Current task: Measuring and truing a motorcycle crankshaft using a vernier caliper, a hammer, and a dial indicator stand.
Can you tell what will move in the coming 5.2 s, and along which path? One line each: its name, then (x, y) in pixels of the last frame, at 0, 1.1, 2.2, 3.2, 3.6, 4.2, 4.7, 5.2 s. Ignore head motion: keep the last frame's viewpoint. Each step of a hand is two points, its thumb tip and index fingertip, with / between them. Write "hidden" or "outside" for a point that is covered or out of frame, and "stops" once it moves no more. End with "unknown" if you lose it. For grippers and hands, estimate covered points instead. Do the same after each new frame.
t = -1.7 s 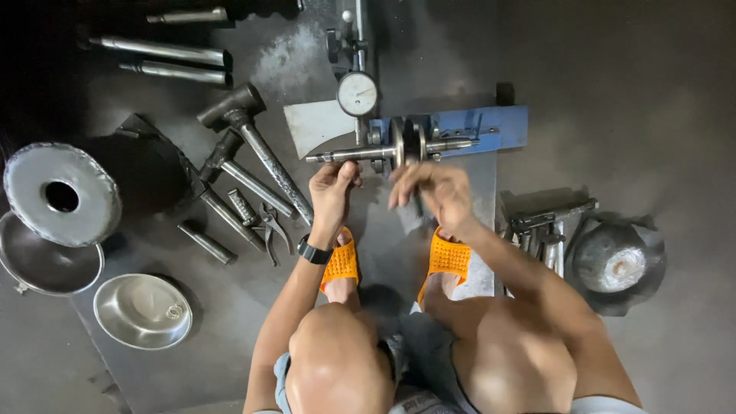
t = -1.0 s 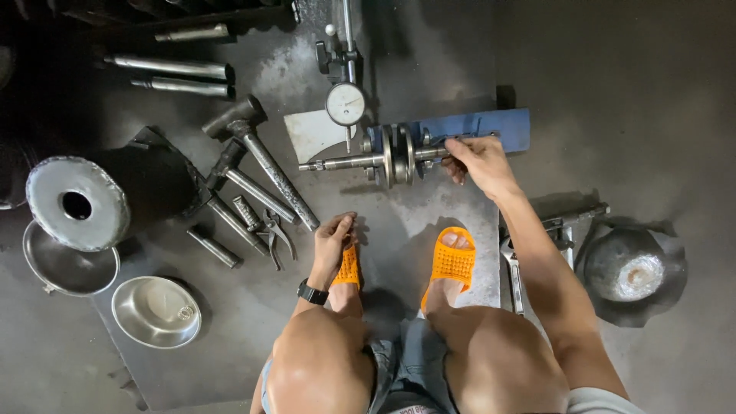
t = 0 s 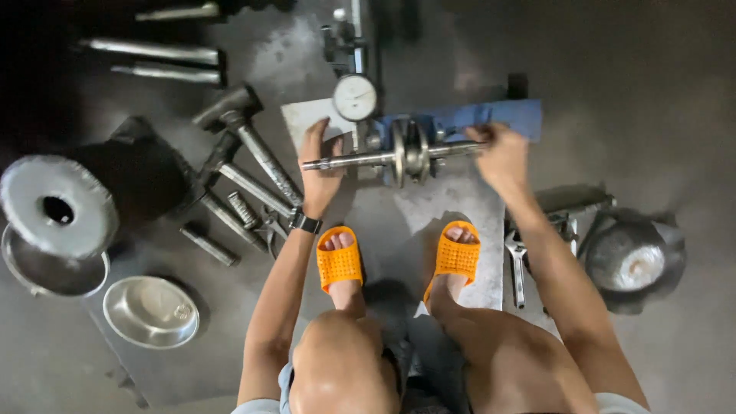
left hand: (337, 141)/(332, 124) (366, 221)/(370, 212) (362, 163)/(361, 167) (362, 164)/(362, 163) (365, 208)/(368, 199) (365, 213)/(371, 210) stops
right hand: (470, 125)/(474, 133) (505, 124)/(513, 124) (423, 143)/(419, 118) (435, 147)/(426, 126) (471, 129)/(467, 163) (459, 146)/(460, 148) (448, 162)/(457, 134) (452, 157)/(460, 140)

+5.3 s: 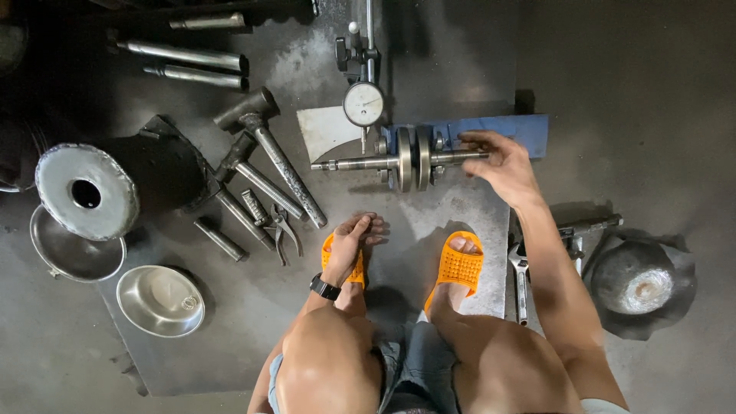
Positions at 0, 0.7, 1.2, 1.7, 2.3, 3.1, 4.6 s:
left hand: (370, 216)/(379, 215) (370, 215)/(378, 215) (374, 216)/(382, 217) (360, 211)/(369, 210) (321, 185)/(330, 182) (372, 95)/(339, 30) (350, 86)/(327, 36)
right hand: (459, 169)/(465, 145) (465, 146)/(467, 165) (439, 172)/(448, 127) (442, 164)/(431, 129) (457, 165)/(465, 171) (462, 151)/(465, 152) (491, 150)/(501, 134)

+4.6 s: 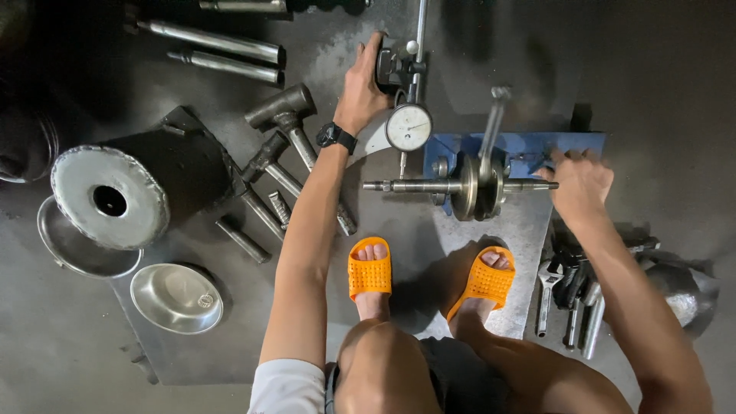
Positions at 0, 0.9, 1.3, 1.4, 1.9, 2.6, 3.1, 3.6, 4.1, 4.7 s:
steel motorcycle crankshaft with connecting rod: (477, 186) (479, 186) (479, 186) (479, 186) (481, 186) (479, 185) (482, 191) (477, 190) (575, 267) outside
left hand: (394, 88)/(378, 32) (396, 86)/(378, 34) (395, 91)/(377, 33) (389, 92)/(376, 32) (395, 91)/(378, 33) (406, 246)/(404, 240) (402, 246)/(405, 240) (420, 207)/(416, 200) (505, 213)/(534, 212) outside
right hand: (541, 169)/(553, 152) (560, 166)/(541, 192) (541, 178)/(537, 194) (539, 188)/(537, 186) (543, 190)/(539, 166) (533, 184)/(533, 183) (540, 182)/(536, 198) (529, 187)/(532, 182) (595, 305)/(665, 257) (700, 282)/(678, 231)

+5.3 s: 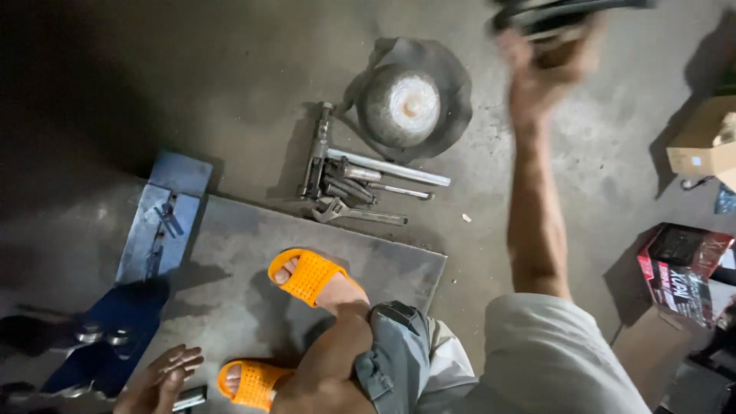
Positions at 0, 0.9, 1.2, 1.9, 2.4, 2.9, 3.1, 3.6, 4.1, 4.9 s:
steel motorcycle crankshaft with connecting rod: (550, 16) (120, 391) (74, 396) (95, 357) (124, 326) (122, 331) (122, 330) (122, 331) (120, 332) (116, 338)
left hand: (181, 369)/(190, 348) outside outside (90, 402)/(101, 399) (162, 380)/(168, 368) (202, 359)/(207, 346) stops
right hand: (486, 36)/(549, 22) (205, 348)/(125, 295) (99, 348)/(84, 344) (103, 323)/(94, 316) (114, 292)/(146, 291) (109, 297)/(117, 281) (99, 297)/(140, 289) (110, 290)/(122, 285) (101, 293)/(146, 294) (127, 308)/(109, 291)

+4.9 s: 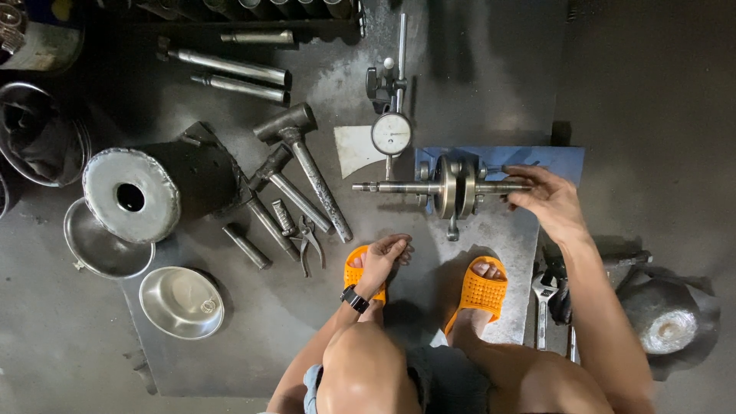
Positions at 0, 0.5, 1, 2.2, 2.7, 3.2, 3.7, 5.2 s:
steel motorcycle crankshaft with connecting rod: (455, 186) (455, 187) (456, 188) (484, 254) (595, 259) outside (725, 333) (457, 186)
left hand: (404, 241)/(408, 239) (403, 240)/(408, 240) (405, 240)/(408, 239) (412, 209)/(473, 221) (685, 284)/(673, 244) (489, 255)/(485, 246) (467, 259)/(465, 260) (412, 188)/(409, 192)
right hand: (504, 196)/(510, 176) (511, 179)/(510, 202) (499, 199)/(511, 177) (508, 229)/(473, 238) (590, 287)/(602, 249) outside (694, 327)/outside (495, 194)/(504, 181)

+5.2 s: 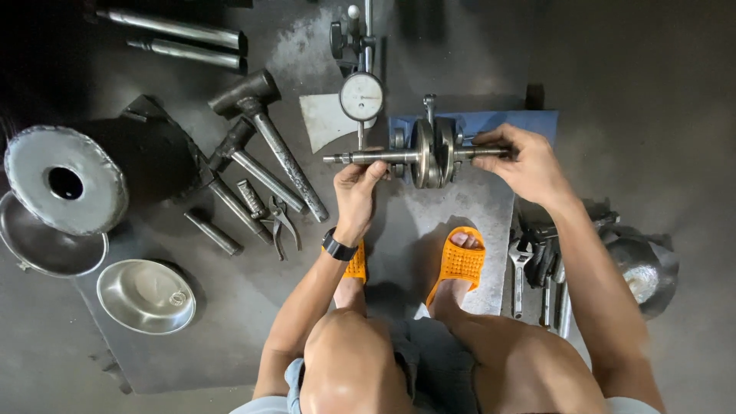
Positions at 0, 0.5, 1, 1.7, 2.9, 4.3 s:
steel motorcycle crankshaft with connecting rod: (434, 153) (432, 155) (431, 155) (431, 156) (577, 231) (533, 222)
left hand: (387, 157)/(384, 162) (384, 190)/(379, 183) (385, 216)/(387, 210) (384, 196)/(386, 192) (628, 265)/(635, 230) (458, 238)/(459, 202)
right hand: (473, 159)/(481, 145) (480, 152)/(481, 159) (491, 145)/(482, 134) (477, 148)/(483, 172) (631, 246)/(591, 224) (559, 270)/(583, 189)

